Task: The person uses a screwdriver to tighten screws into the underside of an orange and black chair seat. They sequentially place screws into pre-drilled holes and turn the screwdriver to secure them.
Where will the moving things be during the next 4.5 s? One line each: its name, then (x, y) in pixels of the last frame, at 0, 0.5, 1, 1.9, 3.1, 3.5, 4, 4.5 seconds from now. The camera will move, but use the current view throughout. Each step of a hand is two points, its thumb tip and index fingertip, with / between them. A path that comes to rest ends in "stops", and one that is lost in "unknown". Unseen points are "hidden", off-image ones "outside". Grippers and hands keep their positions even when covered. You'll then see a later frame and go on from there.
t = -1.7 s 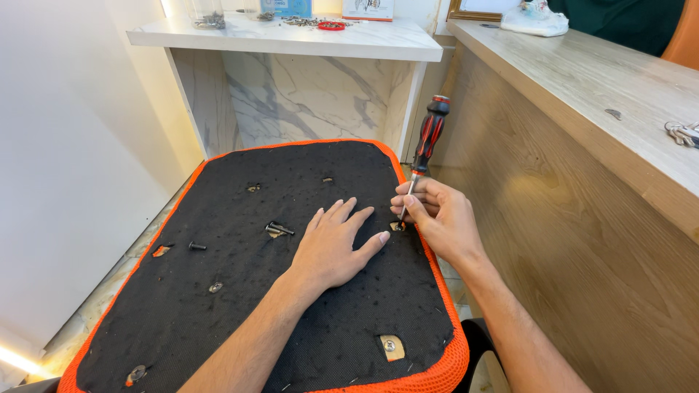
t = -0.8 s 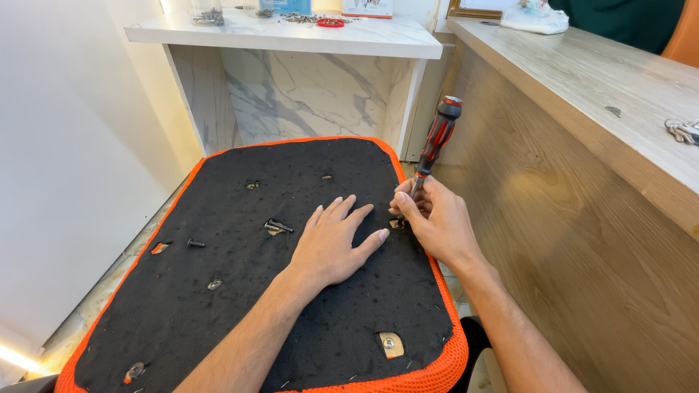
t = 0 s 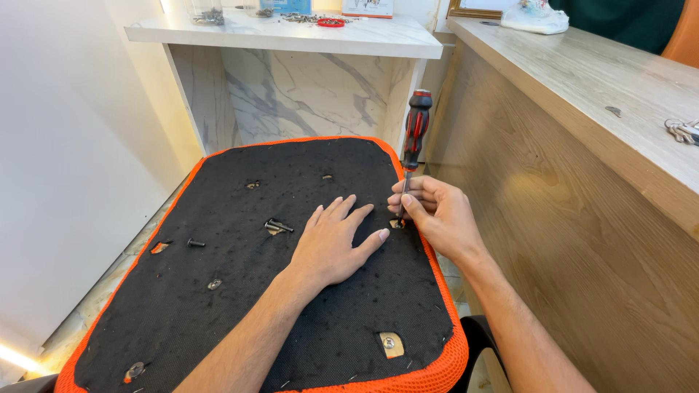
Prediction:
red and black screwdriver: (413, 144) (409, 146) (438, 153) (431, 149) (441, 151) (424, 149) (417, 146) (429, 147)
right hand: (405, 197)/(397, 190) (405, 192)/(394, 188) (408, 190)/(396, 183) (403, 195)/(407, 200) (409, 186)/(405, 185) (402, 196)/(404, 195) (405, 195)/(394, 190) (407, 191)/(389, 188)

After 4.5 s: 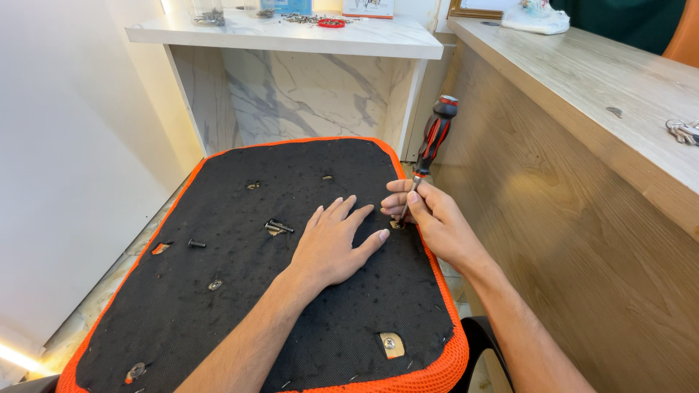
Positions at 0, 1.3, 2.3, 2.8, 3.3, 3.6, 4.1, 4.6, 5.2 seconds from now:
red and black screwdriver: (429, 147) (384, 195) (362, 163) (397, 160) (352, 163) (322, 151) (314, 142) (306, 141) (266, 128)
black screw: (197, 243) (197, 243) (197, 243) (197, 243) (197, 243) (197, 243) hidden hidden (159, 222)
left hand: (383, 236)/(367, 207) (382, 241)/(375, 217) (322, 221)/(304, 188) (274, 224)/(272, 204) (281, 225)/(273, 215) (282, 231)/(273, 206) (252, 232)/(237, 208) (201, 239)/(199, 230) (173, 226)/(173, 213)
right hand: (408, 191)/(389, 188) (424, 172)/(396, 187) (385, 187)/(363, 197) (378, 189)/(379, 163) (346, 169)/(333, 174) (309, 155)/(306, 168) (303, 148)/(298, 152) (300, 148)/(293, 151) (255, 135)/(250, 137)

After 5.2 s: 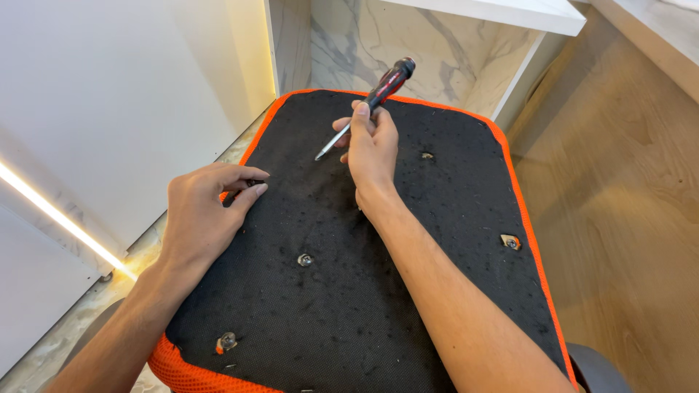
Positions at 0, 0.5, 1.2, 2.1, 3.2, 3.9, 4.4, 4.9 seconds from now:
red and black screwdriver: (374, 99) (325, 103) (286, 97) (252, 101) (238, 96) (221, 96) (247, 94) (231, 94)
black screw: (253, 182) (233, 194) (229, 198) (225, 194) (231, 189) stops
left hand: (261, 187)/(263, 173) (237, 185)/(238, 167) (229, 200)/(227, 184) (236, 194)/(223, 188) (241, 194)/(227, 181) (245, 191)/(227, 179) (243, 191)/(228, 182) (244, 195)/(225, 184)
right hand: (362, 105)/(352, 106) (313, 118)/(309, 117) (268, 122)/(270, 114) (233, 135)/(244, 118) (226, 144)/(224, 117) (217, 155)/(217, 150) (229, 150)/(212, 144) (226, 152)/(216, 147)

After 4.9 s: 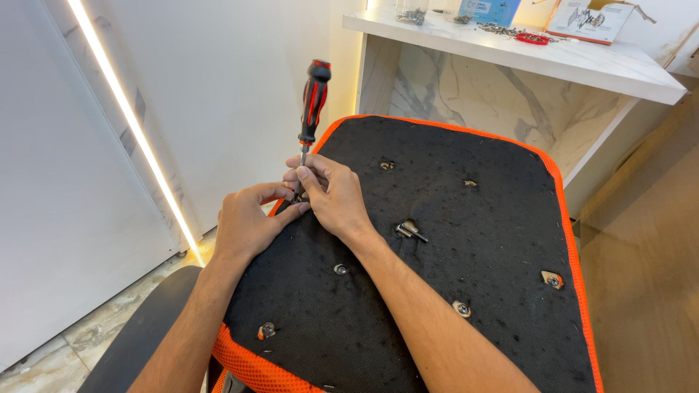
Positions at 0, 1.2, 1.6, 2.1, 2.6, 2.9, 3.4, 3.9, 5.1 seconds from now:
red and black screwdriver: (309, 122) (295, 122) (314, 129) (295, 125) (292, 126) (289, 124) (304, 123) (297, 125) (298, 127)
left hand: (304, 207)/(290, 196) (303, 205)/(292, 198) (302, 208)/(293, 197) (302, 207)/(296, 198) (302, 207)/(292, 195) (302, 207)/(291, 197) (302, 207)/(292, 198) (302, 207)/(291, 197) (316, 216)/(285, 184)
right hand: (297, 168)/(289, 163) (278, 120)/(284, 49) (306, 125)/(322, 63) (283, 126)/(288, 58) (278, 131)/(285, 65) (279, 128)/(278, 55) (294, 122)/(306, 60) (285, 128)/(292, 58) (282, 129)/(294, 61)

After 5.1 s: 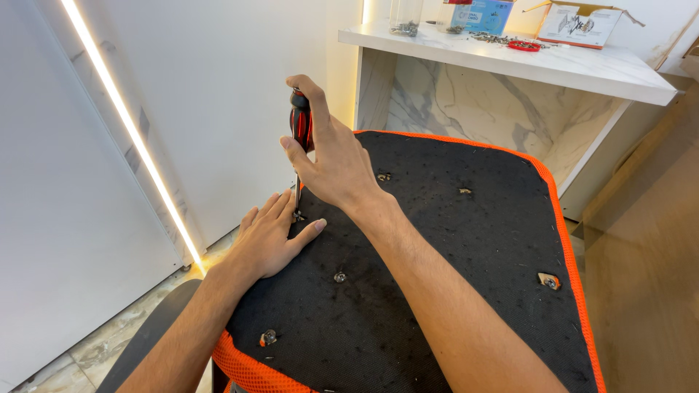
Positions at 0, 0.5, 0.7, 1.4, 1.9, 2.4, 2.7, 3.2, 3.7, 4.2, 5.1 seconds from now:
red and black screwdriver: (300, 140) (298, 139) (304, 142) (297, 140) (305, 139) (298, 136) (292, 143) (298, 142) (299, 145) (325, 149) (288, 147)
left hand: (320, 225)/(290, 194) (318, 223)/(287, 192) (317, 223)/(290, 191) (305, 214)/(300, 190) (305, 212)/(296, 189) (304, 212)/(297, 188) (306, 213)/(298, 195) (307, 216)/(308, 195) (305, 217)/(302, 206) (303, 217)/(300, 210) (305, 221)/(301, 204)
right hand: (285, 142)/(296, 79) (284, 143)/(292, 77) (289, 140)/(304, 82) (285, 138)/(290, 73) (293, 143)/(304, 79) (286, 141)/(299, 80) (276, 145)/(286, 80) (288, 144)/(287, 82) (289, 146)/(301, 86) (315, 145)/(341, 94) (284, 149)/(283, 97)

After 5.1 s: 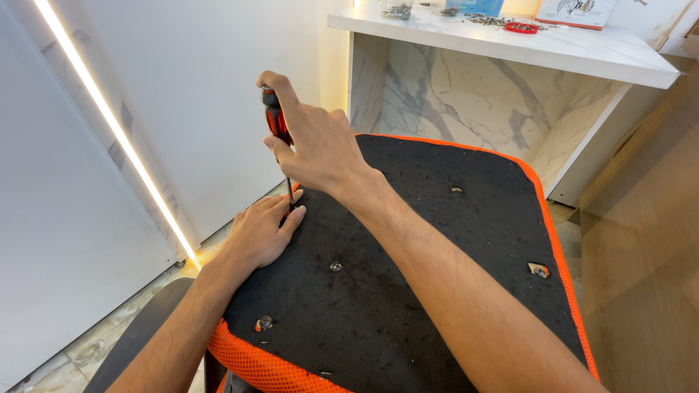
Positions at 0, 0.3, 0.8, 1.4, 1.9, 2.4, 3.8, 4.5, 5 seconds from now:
red and black screwdriver: (280, 135) (297, 134) (301, 134) (307, 133) (306, 134) (293, 136) (290, 135) (298, 137) (297, 132)
left hand: (301, 210)/(297, 193) (311, 213)/(285, 188) (319, 234)/(284, 195) (318, 233)/(286, 196) (319, 233)/(286, 195) (321, 230)/(290, 191) (317, 220)/(291, 188) stops
right hand: (275, 138)/(273, 82) (288, 127)/(301, 77) (285, 126)/(299, 72) (294, 132)/(308, 78) (298, 137)/(311, 73) (280, 138)/(288, 75) (286, 141)/(289, 77) (285, 131)/(296, 70) (286, 134)/(291, 67)

